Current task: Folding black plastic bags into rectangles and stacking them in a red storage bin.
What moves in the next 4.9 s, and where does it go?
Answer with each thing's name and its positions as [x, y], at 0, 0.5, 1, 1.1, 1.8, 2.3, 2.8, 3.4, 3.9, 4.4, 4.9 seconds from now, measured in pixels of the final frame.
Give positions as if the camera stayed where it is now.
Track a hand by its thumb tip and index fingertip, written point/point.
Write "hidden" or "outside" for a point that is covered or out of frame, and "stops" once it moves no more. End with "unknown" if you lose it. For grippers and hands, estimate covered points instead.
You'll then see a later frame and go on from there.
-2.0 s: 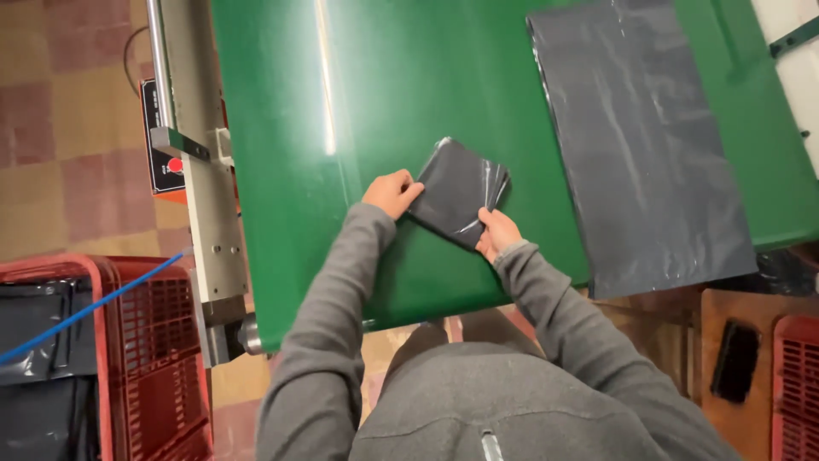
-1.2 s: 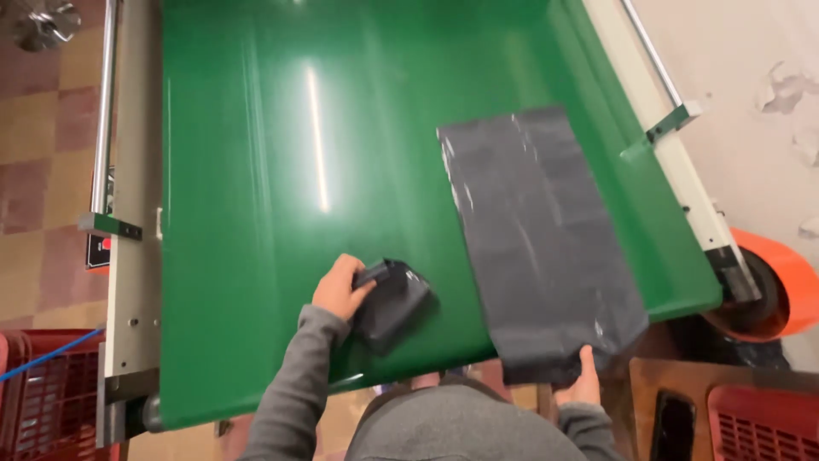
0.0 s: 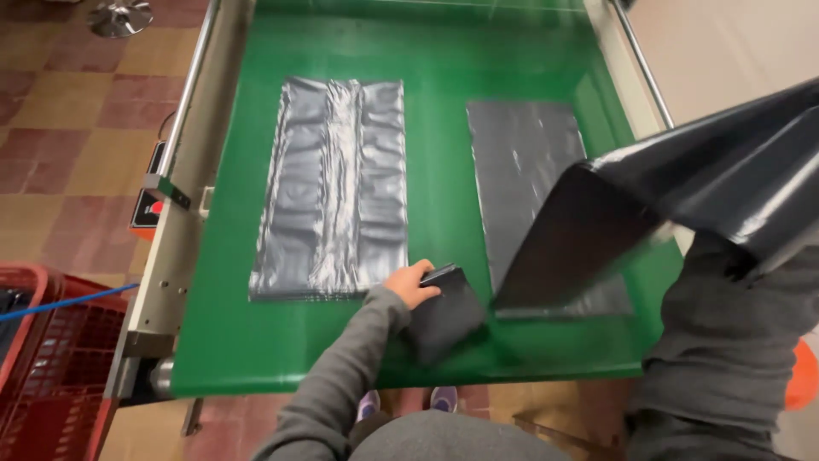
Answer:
black plastic bag: [444, 315] [445, 333] [433, 316] [433, 316] [433, 316] [433, 316] [501, 334] [525, 344] stops
black plastic bag: hidden [549, 255] [560, 251] [565, 253] [539, 266] [539, 269] [529, 267] stops
black plastic bag: [333, 188] [333, 188] [333, 188] [333, 188] [333, 188] [333, 188] [362, 290] [319, 269] [338, 259] [337, 249] [328, 268]
left hand: [438, 291]/[431, 273] [448, 305]/[439, 288] [334, 227]/[309, 212] [266, 210]/[229, 202] [196, 213]/[153, 196] [385, 357]/[378, 328] [290, 418]/[300, 379] [259, 343]/[258, 332] [274, 246]/[262, 251] [331, 264]/[319, 248] [228, 259]/[281, 262]

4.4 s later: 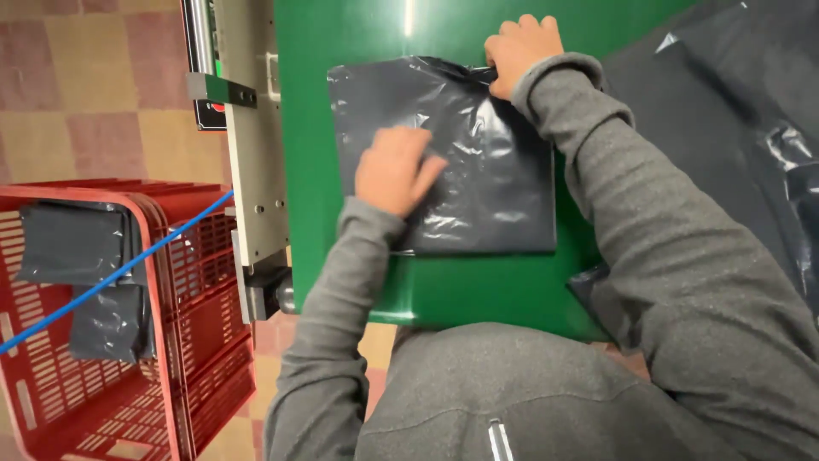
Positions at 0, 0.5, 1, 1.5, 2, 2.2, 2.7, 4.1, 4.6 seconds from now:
black plastic bag: [599, 298] [599, 298] [599, 298] [599, 298] [599, 298] [599, 298] [599, 298] outside outside
black plastic bag: [448, 160] [444, 188] [444, 198] [487, 210] [492, 201] [493, 204] [550, 242] outside outside
left hand: [434, 159]/[417, 135] [306, 147]/[368, 141] [442, 191]/[434, 149] [399, 276]/[396, 262] [443, 189]/[438, 193] [464, 201]/[451, 192] [516, 264]/[511, 259] outside [816, 427]/outside
right hand: [496, 84]/[496, 58] [505, 208]/[504, 209] [416, 202]/[429, 154] [447, 283]/[444, 242] [508, 224]/[503, 234] [509, 217]/[505, 227] [561, 263]/[598, 242] outside outside

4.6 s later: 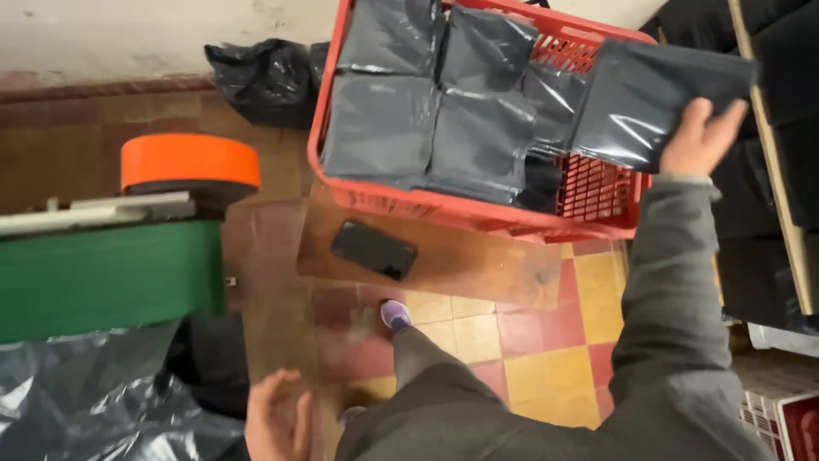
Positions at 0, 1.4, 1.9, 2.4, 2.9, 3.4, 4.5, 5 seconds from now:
black plastic bag: [655, 110] [540, 96] hidden hidden hidden hidden hidden hidden
black plastic bag: [109, 403] [109, 403] [109, 403] [37, 437] outside outside outside outside
black plastic bag: [655, 102] [539, 92] hidden hidden hidden hidden hidden hidden
left hand: [308, 397]/[282, 376] [284, 375]/[280, 366] [252, 435]/[234, 432] [231, 424]/[174, 420] outside outside outside outside
right hand: [698, 106]/[732, 85] [536, 126]/[517, 87] unknown

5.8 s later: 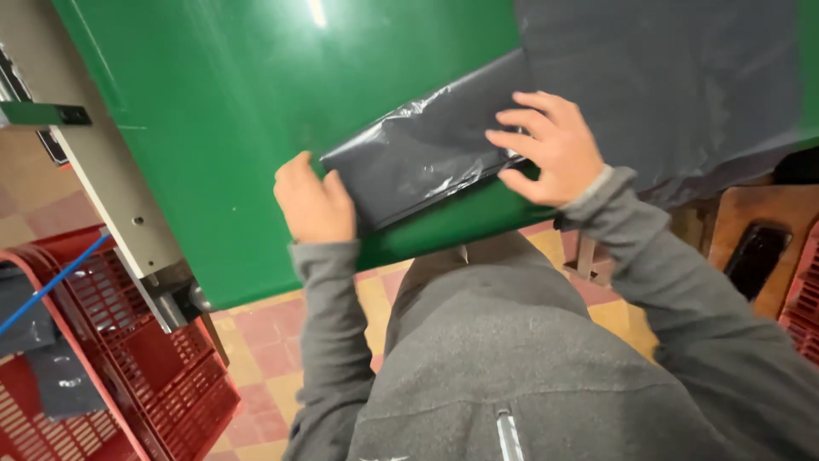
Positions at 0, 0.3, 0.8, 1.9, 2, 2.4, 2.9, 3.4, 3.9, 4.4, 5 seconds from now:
black plastic bag: [429, 143] [440, 137] [444, 138] [382, 136] stops
black plastic bag: [665, 83] [665, 83] [665, 83] [665, 83] [657, 77] [709, 40] outside outside outside outside outside
left hand: [334, 176]/[306, 154] [442, 141]/[416, 99] [401, 230]/[399, 217] [515, 225]/[559, 186] [556, 205]/[591, 182] [632, 221]/[655, 204] outside outside outside [529, 74]/[514, 36] outside/[593, 34]
right hand: [508, 166]/[498, 142] [412, 135]/[414, 82] [428, 244]/[412, 182] [585, 211]/[582, 182] [588, 220]/[591, 193] [803, 183]/[804, 162] outside outside outside [681, 23]/[669, 4] [652, 94]/[641, 94]

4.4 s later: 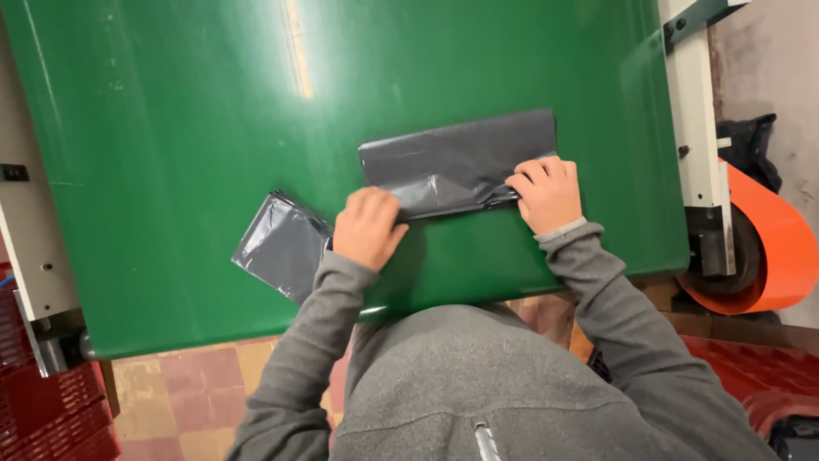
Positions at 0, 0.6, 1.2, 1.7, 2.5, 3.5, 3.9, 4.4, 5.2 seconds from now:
black plastic bag: [283, 246] [283, 246] [283, 246] [283, 246] [360, 235] [468, 334] outside outside outside
black plastic bag: [458, 164] [500, 179] [503, 185] [330, 263] [336, 241] [542, 422] outside outside outside
left hand: [400, 219]/[386, 190] [460, 145]/[464, 186] [488, 156]/[463, 144] [332, 240]/[307, 225] [324, 201]/[312, 202] [516, 335]/[511, 302] outside outside outside
right hand: [521, 196]/[510, 183] [516, 235]/[511, 231] [538, 199]/[536, 205] [407, 258]/[410, 230] [393, 234]/[407, 215] [502, 345]/[529, 313] outside outside outside

